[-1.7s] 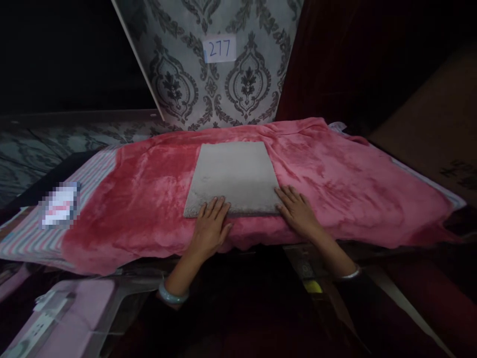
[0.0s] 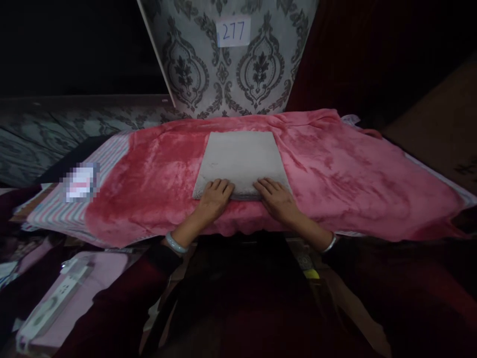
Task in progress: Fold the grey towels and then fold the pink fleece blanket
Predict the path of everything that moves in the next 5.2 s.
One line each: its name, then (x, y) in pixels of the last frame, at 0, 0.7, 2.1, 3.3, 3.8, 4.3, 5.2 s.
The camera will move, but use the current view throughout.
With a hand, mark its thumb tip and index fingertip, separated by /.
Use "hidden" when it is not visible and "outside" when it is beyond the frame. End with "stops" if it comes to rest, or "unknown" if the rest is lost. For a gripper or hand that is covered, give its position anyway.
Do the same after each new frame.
grey towel: (241, 162) (239, 171) (244, 184) (242, 188) (241, 190) (238, 170) (240, 171)
left hand: (227, 195)/(233, 188) (217, 207)/(228, 201) (234, 214)/(254, 201) (210, 162)/(214, 160) (211, 159)/(218, 160) (202, 144)/(204, 143) (244, 161)/(245, 155)
right hand: (264, 196)/(252, 185) (266, 209)/(251, 201) (285, 177)/(268, 183) (280, 179)/(271, 183) (278, 173)/(273, 173) (276, 153)/(276, 139) (239, 188)/(238, 172)

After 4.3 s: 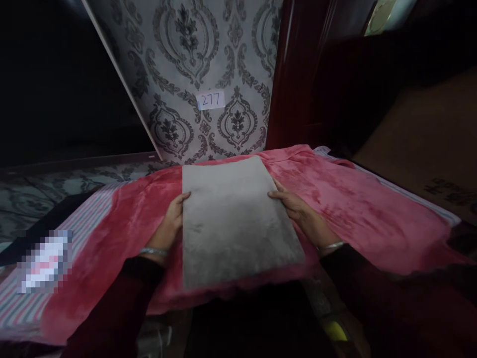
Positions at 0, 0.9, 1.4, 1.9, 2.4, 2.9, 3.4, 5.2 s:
grey towel: (233, 219) (235, 219) (235, 219) (235, 219) (235, 219) (235, 219) (236, 219) outside
left hand: (193, 196)/(195, 192) (237, 208)/(237, 199) (244, 191)/(243, 183) (263, 208)/(269, 198) (249, 188)/(249, 180) (238, 220)/(243, 206) (193, 223)/(194, 218) unknown
right hand: (268, 199)/(265, 182) (237, 240)/(233, 221) (233, 252)/(225, 233) (246, 261)/(237, 239) (248, 261)/(238, 240) (250, 259)/(239, 241) (285, 216)/(282, 209) unknown

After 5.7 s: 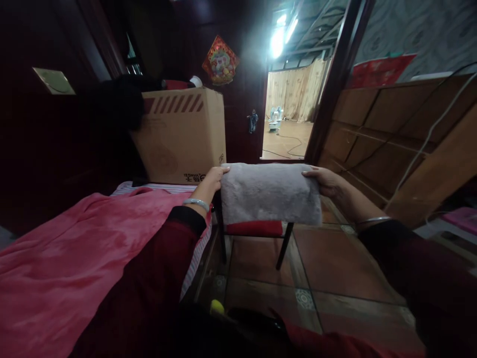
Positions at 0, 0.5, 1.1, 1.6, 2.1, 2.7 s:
left hand: (232, 167)/(233, 166) (232, 163)/(228, 163) (227, 162)/(219, 155) (252, 191)/(250, 166) (233, 200)/(237, 168) (243, 201)/(243, 171)
right hand: (301, 174)/(295, 164) (300, 168)/(298, 156) (290, 167)/(290, 160) (276, 191)/(275, 164) (290, 200)/(283, 165) (275, 189)/(275, 164)

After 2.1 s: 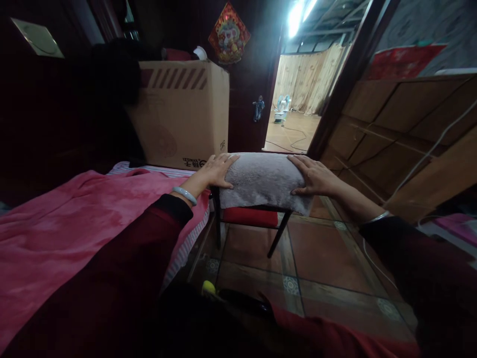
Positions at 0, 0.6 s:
left hand: (231, 188)/(238, 156) (242, 190)/(244, 159)
right hand: (289, 192)/(287, 156) (276, 180)/(278, 154)

